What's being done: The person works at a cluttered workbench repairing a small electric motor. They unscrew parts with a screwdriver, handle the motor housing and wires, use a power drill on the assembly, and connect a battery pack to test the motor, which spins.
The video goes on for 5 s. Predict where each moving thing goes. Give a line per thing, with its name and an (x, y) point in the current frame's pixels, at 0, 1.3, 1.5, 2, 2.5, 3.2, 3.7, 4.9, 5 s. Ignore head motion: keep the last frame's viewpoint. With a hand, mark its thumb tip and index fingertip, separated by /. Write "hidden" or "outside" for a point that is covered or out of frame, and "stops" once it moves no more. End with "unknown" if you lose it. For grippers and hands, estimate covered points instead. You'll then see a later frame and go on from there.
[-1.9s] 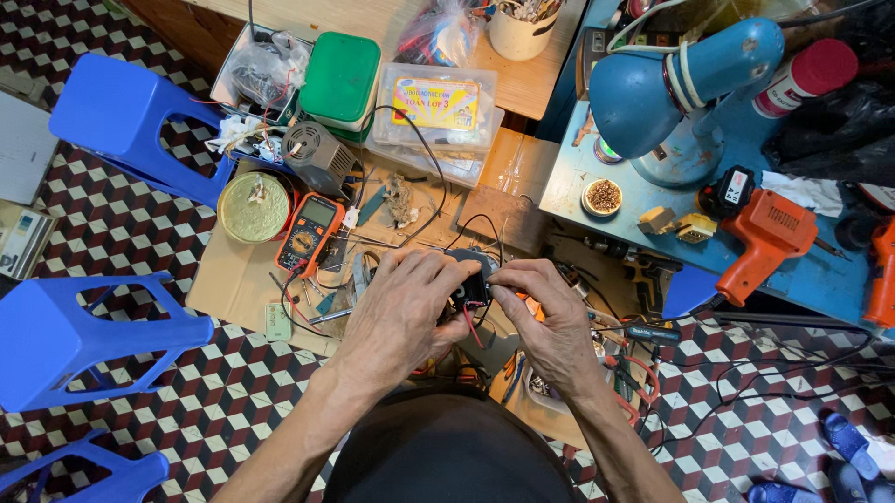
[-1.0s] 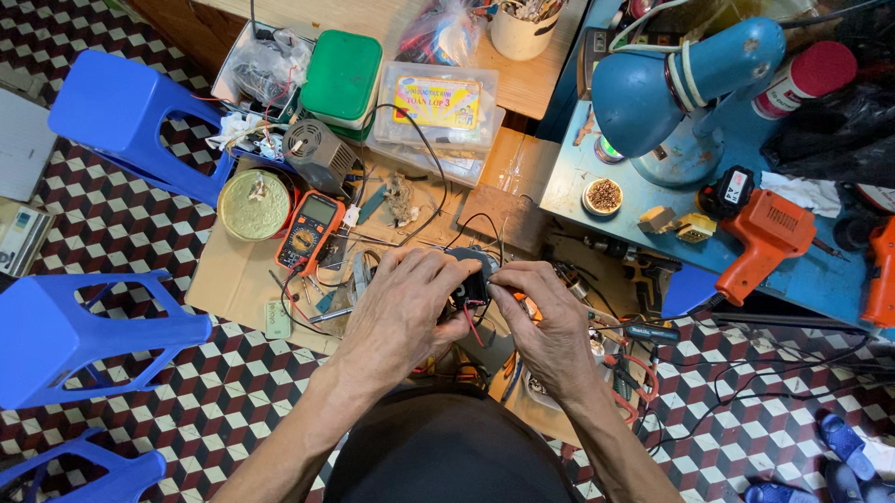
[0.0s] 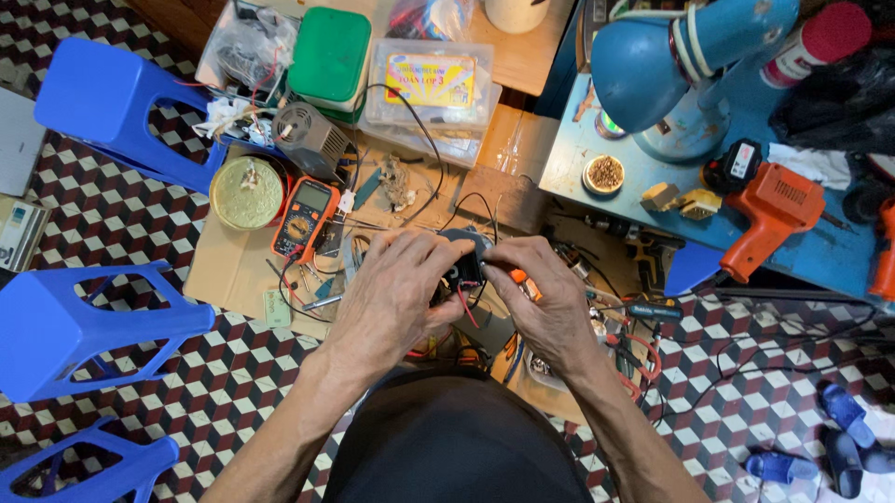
purple-handled screwdriver: hidden (554, 349) (554, 349) (619, 341) (743, 326) (670, 257) (629, 228) (604, 219) (600, 215)
right hand: (488, 277)/(489, 259) (555, 275)/(548, 268) (592, 327)/(588, 335) (552, 333)/(552, 328) (711, 321)/(674, 282) (564, 250)/(576, 235) (534, 246)/(541, 240) (518, 241)/(527, 235) (515, 240)/(525, 234)

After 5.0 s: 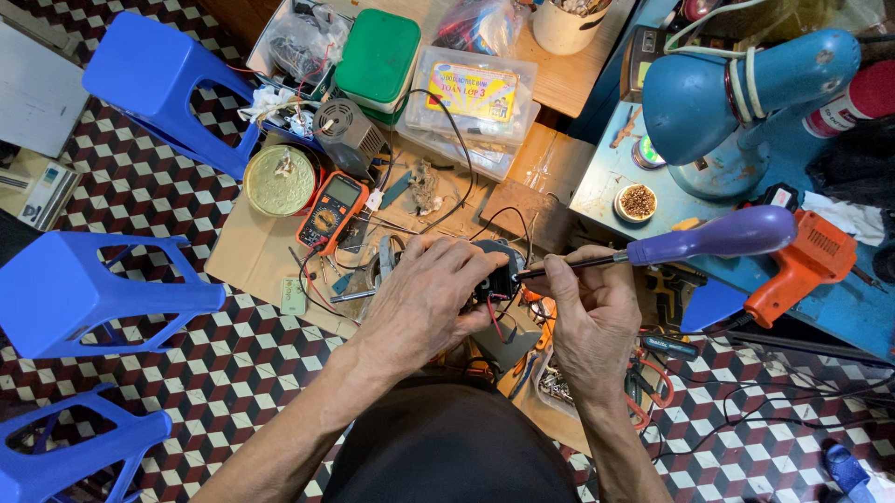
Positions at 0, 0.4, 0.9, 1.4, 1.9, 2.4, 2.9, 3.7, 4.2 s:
purple-handled screwdriver: (650, 251) (622, 272) (594, 283) (581, 259) (572, 249) (564, 251) (558, 247) (539, 250) (585, 247)
left hand: (492, 316)/(500, 258) (491, 313)/(500, 257) (487, 314)/(495, 254) (482, 310)/(488, 253) (483, 310)/(491, 250) (477, 311)/(486, 251) (472, 309)/(482, 248) (477, 310)/(483, 251) (487, 315)/(496, 257)
right hand: (555, 264)/(565, 260) (535, 280)/(540, 267) (515, 280)/(528, 269) (507, 268)/(526, 261) (513, 273)/(518, 251) (502, 269)/(520, 261) (500, 271)/(512, 259) (498, 271)/(515, 263) (522, 273)/(529, 258)

